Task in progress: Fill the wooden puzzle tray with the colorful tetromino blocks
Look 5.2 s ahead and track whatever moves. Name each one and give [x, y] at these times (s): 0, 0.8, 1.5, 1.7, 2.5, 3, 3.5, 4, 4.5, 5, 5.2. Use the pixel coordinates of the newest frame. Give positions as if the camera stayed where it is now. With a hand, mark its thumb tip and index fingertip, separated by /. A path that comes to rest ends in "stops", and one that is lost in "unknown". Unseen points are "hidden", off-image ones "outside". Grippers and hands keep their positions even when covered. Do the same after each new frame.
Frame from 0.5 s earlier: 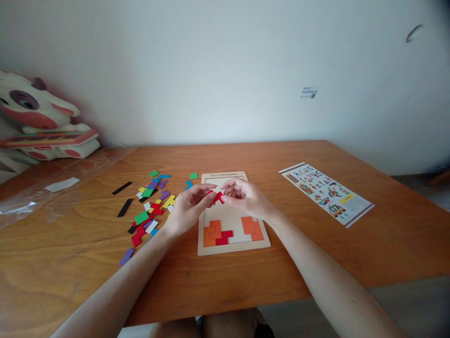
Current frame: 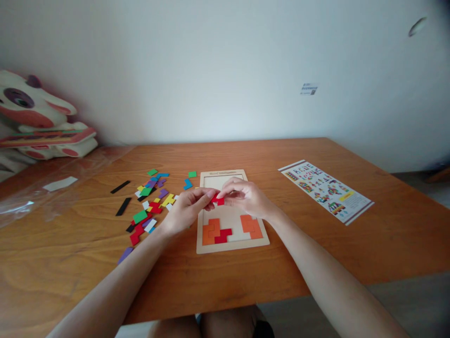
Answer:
red Z-shaped block: [218, 200] [236, 236] [241, 237] [241, 236] [243, 239] stops
small white rectangular block: [177, 198] [177, 198] [177, 198] [177, 198] [177, 198] [177, 198] [181, 199] [206, 217] [235, 239] stops
left hand: [215, 194]/[219, 198] [224, 226]/[228, 225] [222, 227]/[228, 227] [223, 227]/[228, 227] [211, 226]/[227, 228] [177, 201]/[184, 199] [184, 199]/[189, 201] [238, 232]/[239, 233] [237, 234]/[241, 232] [236, 235]/[237, 235] [235, 238]/[237, 237]
right hand: [221, 202]/[219, 200] [235, 232]/[235, 232] [236, 234]/[239, 229] [234, 235]/[240, 228] [228, 219]/[242, 226] [234, 192]/[241, 198] [236, 187]/[240, 194] stops

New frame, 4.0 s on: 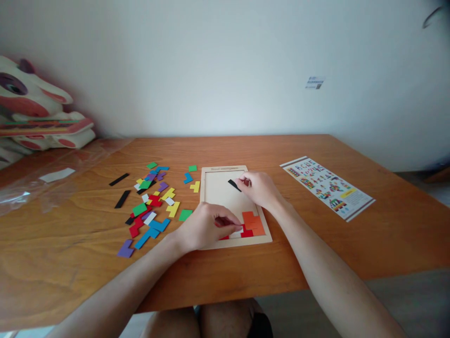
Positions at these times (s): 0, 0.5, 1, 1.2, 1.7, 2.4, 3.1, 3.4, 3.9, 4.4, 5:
small white rectangular block: [207, 211] [236, 234] [236, 235] [236, 235] [235, 239] stops
long black bar block: [235, 186] [235, 186] [235, 186] [235, 186] [235, 186] [235, 186] [235, 186] [235, 186] [235, 186] [233, 189] [232, 213]
left hand: [239, 227]/[240, 227] [238, 228]/[241, 226] [236, 230]/[238, 230] [236, 233]/[237, 231] [232, 226]/[238, 226] [221, 256]/[225, 229] [223, 257]/[226, 232] [223, 259]/[226, 232] [225, 258]/[227, 231] [222, 256]/[226, 226] [221, 256]/[219, 218]
right hand: [237, 181]/[241, 188] [237, 181]/[241, 189] [237, 182]/[242, 190] [237, 182]/[242, 190] [237, 193]/[244, 200] [250, 236]/[243, 219] [249, 234]/[243, 219] [251, 234]/[242, 221] [247, 233]/[245, 219] [239, 194]/[237, 191] [239, 217]/[235, 212]

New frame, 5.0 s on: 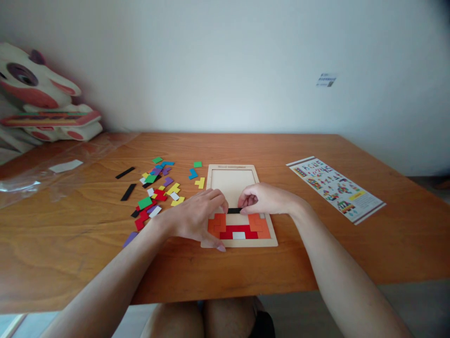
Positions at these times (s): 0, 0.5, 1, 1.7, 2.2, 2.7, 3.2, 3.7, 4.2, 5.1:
long black bar block: [236, 210] [238, 214] [237, 223] stops
long black bar block: [125, 173] [125, 173] [125, 173] [125, 173] [125, 173] [125, 173] [125, 173] [125, 173] [125, 173] [140, 178]
green square block: [151, 178] [151, 178] [151, 178] [151, 178] [151, 178] [156, 178] [161, 178] [165, 178] [178, 177] [178, 177]
left hand: [225, 252]/[224, 214] [226, 252]/[226, 222] [225, 251]/[233, 222] [231, 215]/[228, 208] [210, 189]/[213, 190] [180, 177]/[177, 174] [165, 175]/[156, 176] [158, 176]/[162, 178] [136, 176]/[134, 178] [145, 181]/[137, 179]
right hand: [244, 214]/[240, 209] [245, 217]/[242, 212] [241, 213]/[245, 215] [243, 181]/[247, 188] [242, 183]/[245, 185] stops

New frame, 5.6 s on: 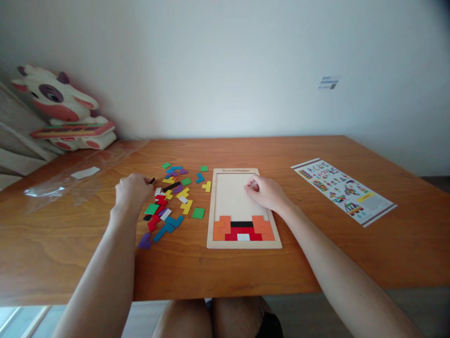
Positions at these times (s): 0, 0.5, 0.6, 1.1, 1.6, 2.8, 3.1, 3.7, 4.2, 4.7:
long black bar block: [150, 182] [238, 200] [240, 203] [240, 209] [242, 214] [245, 219] stops
long black bar block: [138, 199] [138, 199] [138, 199] [138, 199] [138, 199] hidden hidden [161, 176] [233, 200] [240, 204]
left hand: [153, 184]/[151, 181] [229, 206]/[238, 207] [231, 208]/[241, 210] [234, 218]/[242, 205] [237, 239]/[240, 212] [150, 193]/[148, 188] [146, 201]/[147, 198] [159, 182]/[160, 183] [232, 202]/[234, 201] [233, 205]/[237, 207]
right hand: [247, 188]/[249, 187] [239, 196]/[235, 197] [240, 201]/[234, 200] [244, 208]/[244, 208] [246, 216]/[248, 211] [238, 202]/[246, 206] [238, 201]/[245, 206] [239, 200]/[245, 205] [236, 197]/[235, 194] [244, 207]/[244, 205]

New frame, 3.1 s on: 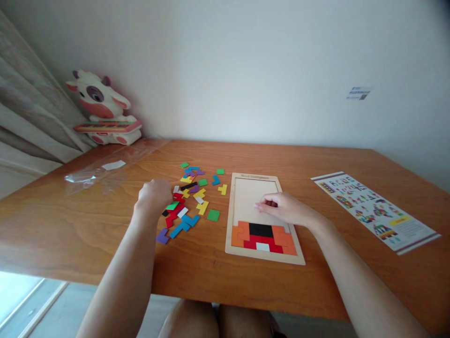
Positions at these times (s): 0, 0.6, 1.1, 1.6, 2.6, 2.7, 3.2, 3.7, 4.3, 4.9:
long black bar block: hidden [183, 175] [252, 206] [257, 211] [261, 221] stops
left hand: [165, 197]/[166, 194] [179, 180]/[179, 181] [249, 208]/[252, 207] [250, 211]/[254, 213] [238, 201]/[242, 197] [229, 192]/[229, 187] [183, 188]/[171, 193] [192, 187]/[193, 185] [188, 188]/[190, 184] [186, 193]/[183, 188]
right hand: [255, 207]/[261, 214] [256, 207]/[261, 212] [254, 203]/[252, 200] [261, 214]/[260, 212] [256, 206]/[265, 213] [257, 206]/[266, 213] [254, 208]/[264, 209] stops

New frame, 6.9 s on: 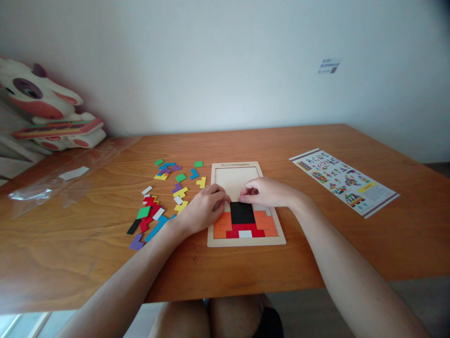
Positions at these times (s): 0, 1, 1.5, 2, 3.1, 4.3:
long black bar block: [134, 225] [127, 227] [123, 227] [115, 219] [234, 188] [234, 198]
left hand: [222, 201]/[231, 203] [168, 196]/[175, 191] [133, 226]/[133, 226] [116, 219]/[125, 221] [230, 187]/[231, 188] [231, 198]/[229, 197]
right hand: [241, 201]/[242, 203] [234, 195]/[244, 200] [261, 163]/[259, 170] [247, 169]/[248, 179] [238, 189]/[237, 188] [238, 196]/[240, 197]

